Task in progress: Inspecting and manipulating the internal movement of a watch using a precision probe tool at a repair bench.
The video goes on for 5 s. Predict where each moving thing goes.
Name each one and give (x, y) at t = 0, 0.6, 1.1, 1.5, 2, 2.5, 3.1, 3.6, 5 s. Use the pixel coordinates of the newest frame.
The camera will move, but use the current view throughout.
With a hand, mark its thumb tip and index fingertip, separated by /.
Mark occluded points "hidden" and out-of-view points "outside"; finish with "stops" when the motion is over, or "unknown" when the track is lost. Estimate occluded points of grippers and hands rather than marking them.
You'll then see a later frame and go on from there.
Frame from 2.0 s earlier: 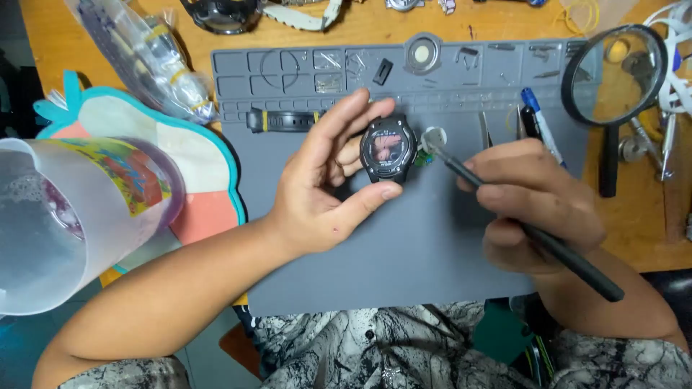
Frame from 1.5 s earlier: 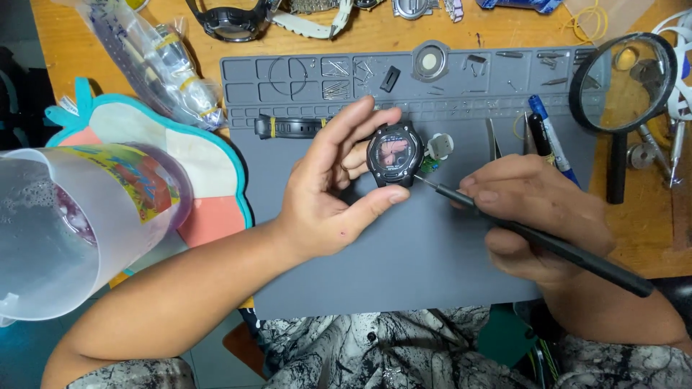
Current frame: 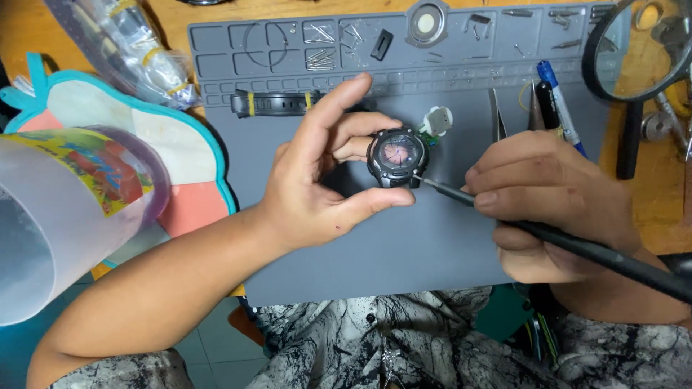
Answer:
black watch case: (397, 158) (410, 177) (394, 152) (398, 165) (393, 155) (386, 141) (390, 150) (397, 168) (409, 163)
dark precision probe tool: (557, 238) (559, 195) (541, 242) (522, 173) (516, 250) (490, 243) (520, 223) (496, 149) (488, 146)
black notched bezel ring: (397, 156) (412, 175) (394, 150) (398, 163) (393, 152) (386, 139) (390, 148) (397, 168) (406, 163)
left hand: (403, 206)/(358, 82) (413, 213)/(396, 112) (397, 201)/(357, 85) (401, 213)/(363, 95) (406, 201)/(357, 90) (404, 186)/(360, 97) (410, 202)/(363, 103) (415, 203)/(383, 133) (427, 212)/(398, 116)
right hand: (501, 216)/(481, 201) (495, 213)/(476, 184) (484, 236)/(470, 200) (496, 187)/(463, 163) (470, 257)/(460, 215) (446, 235)/(439, 209) (480, 221)/(462, 190) (438, 218)/(464, 145) (434, 172)/(458, 145)

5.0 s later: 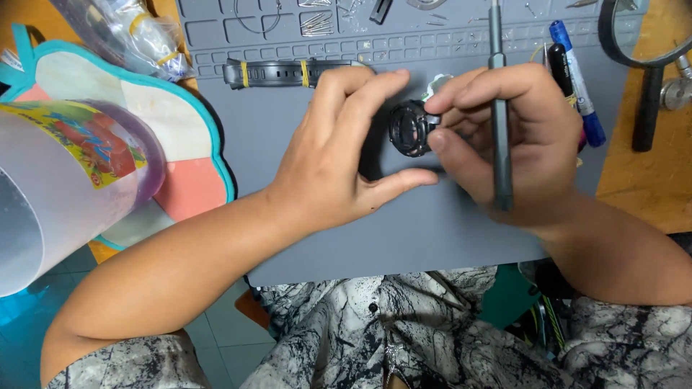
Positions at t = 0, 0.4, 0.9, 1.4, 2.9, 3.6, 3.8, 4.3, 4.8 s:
black watch case: (412, 129) (417, 144) (391, 127) (387, 119) stops
dark precision probe tool: (500, 106) (517, 99) (575, 115) (553, 230) (543, 224) (531, 225) (538, 227) (505, 226) (486, 223)
black notched bezel ring: (409, 129) (416, 143) (391, 125) (386, 115) stops
left hand: (432, 183)/(400, 76) (422, 182)/(419, 103) (385, 163)/(412, 100) (381, 155)/(410, 95) (399, 162)/(396, 87) (403, 153)/(389, 82) (404, 155)/(390, 83) (401, 156)/(386, 84) (401, 154)/(387, 88)
right hand: (440, 137)/(466, 105) (463, 131)/(486, 95) (584, 159)/(557, 77) (492, 222)/(483, 190) (478, 198)/(473, 179) (462, 214)/(456, 169) (470, 224)/(467, 174) (449, 216)/(437, 183) (431, 209)/(436, 174)

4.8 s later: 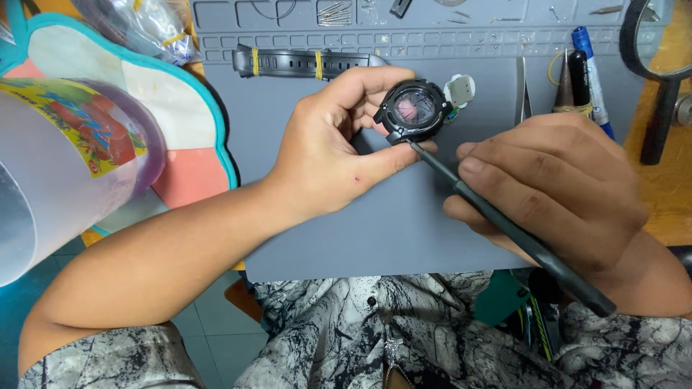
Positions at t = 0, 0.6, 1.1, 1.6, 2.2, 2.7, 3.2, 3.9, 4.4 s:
black watch case: (412, 110) (428, 133) (435, 137) (427, 130) (408, 128) (410, 116) (414, 129) (420, 139) (418, 152)
dark precision probe tool: (511, 227) (573, 142) (526, 124) (553, 111) (503, 93) (564, 187) (584, 182) (579, 202) (580, 133)
black notched bezel ring: (413, 108) (426, 132) (433, 137) (483, 85) (421, 78) stops
left hand: (421, 151)/(413, 81) (438, 166)/(429, 95) (426, 169)/(440, 98) (424, 167)/(436, 96) (415, 161)/(417, 86) (414, 147)/(424, 82) (424, 144)/(435, 113) (431, 153)/(445, 127) (436, 167)/(451, 141)
right hand: (452, 209)/(462, 174) (492, 175)/(513, 139) (446, 184)/(471, 137) (470, 133)/(500, 99) (455, 107)/(458, 82) (534, 208)/(490, 145) (542, 191)/(518, 146) (525, 200)/(504, 170) (554, 130)/(513, 130)

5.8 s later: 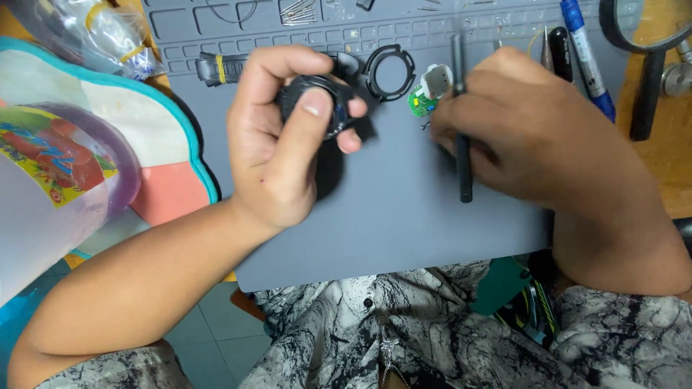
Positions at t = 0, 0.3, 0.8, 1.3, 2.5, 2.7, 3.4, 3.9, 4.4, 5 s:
black watch case: (315, 105) (305, 100) (328, 119) (343, 103) (362, 103) (361, 102) (363, 106) (368, 107) (361, 113) (394, 164)
dark precision probe tool: (461, 113) (433, 129) (444, 60) (570, 128) (542, 158) (542, 149) (552, 139) (524, 90) (433, 110) (465, 40)
curved silver trim piece: (426, 125) (421, 96) (412, 41) outside stops
curved silver trim piece: hidden hidden hidden hidden hidden hidden hidden hidden (394, 113) (430, 19)
left hand: (319, 96)/(323, 72) (307, 89)/(309, 62) (325, 107)/(348, 77) (339, 104)/(348, 63) (350, 101)/(365, 59) (350, 101)/(362, 56) (356, 110)/(352, 71) (368, 113)/(341, 93) (376, 132)/(338, 117) (403, 179)/(400, 132)
right hand: (482, 114)/(460, 146) (456, 126)/(428, 143) (423, 36)/(422, 59) (504, 104)/(525, 93) (480, 153)/(464, 114) (484, 148)/(463, 107) (495, 134)/(467, 107) (474, 93)/(487, 75) (390, 115)/(398, 97) (425, 14)/(435, 6)

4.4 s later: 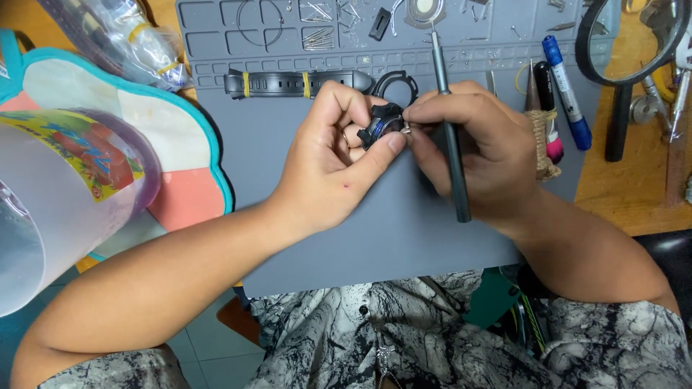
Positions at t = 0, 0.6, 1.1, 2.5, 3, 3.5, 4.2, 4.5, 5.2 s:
black watch case: (383, 125) (410, 171) (408, 164) (412, 137) (405, 134) (420, 155) (390, 159) stops
dark precision probe tool: (449, 124) (475, 68) (506, 70) (523, 113) (416, 203) (431, 200) stops
curved silver trim piece: (407, 128) (438, 49) (407, 38) stops
left hand: (395, 142)/(364, 128) (417, 184)/(415, 144) (412, 174)/(419, 141) (392, 143)/(411, 89) (376, 126)/(403, 96) (395, 137)/(425, 122) (382, 165)/(367, 163) stops
right hand: (408, 128)/(417, 113) (439, 45)/(448, 40) (455, 35)/(482, 18) (482, 137)/(483, 101) (430, 202)/(408, 199) (433, 171)/(440, 138) (400, 162)/(396, 152) (399, 166)/(402, 156) (399, 164)/(405, 154)

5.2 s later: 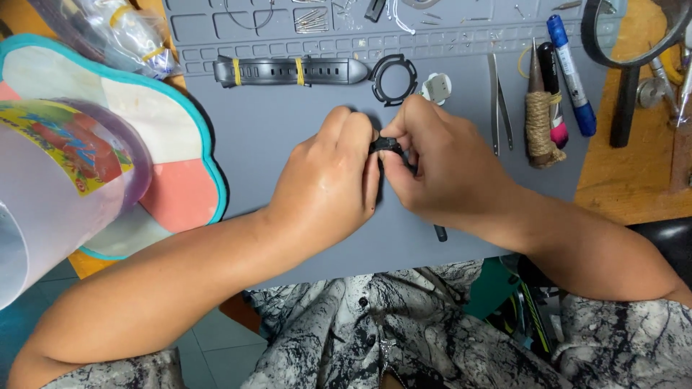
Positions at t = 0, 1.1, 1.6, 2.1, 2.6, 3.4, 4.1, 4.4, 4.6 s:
black watch case: (387, 146) (353, 92) (356, 95) (358, 131) (376, 153) (392, 141) (392, 140) (392, 138) (395, 132)
dark precision probe tool: (425, 190) (425, 190) (421, 178) (554, 187) (518, 204) (525, 200) (514, 199) (512, 196) (505, 191)
left hand: (375, 151)/(356, 154) (308, 56)/(382, 40) (318, 58)/(389, 54) (357, 73)/(417, 92) (364, 101)/(409, 134) (402, 174)/(429, 112) (408, 173)/(424, 109) (402, 169)/(419, 101) (395, 155)/(420, 96)
right hand: (392, 154)/(398, 144) (402, 194)/(432, 169) (440, 170)/(412, 172) (488, 177)/(457, 140) (439, 184)/(438, 165) (445, 178)/(456, 161) (436, 172)/(443, 162) (435, 171)/(442, 160) (433, 165)/(441, 150)

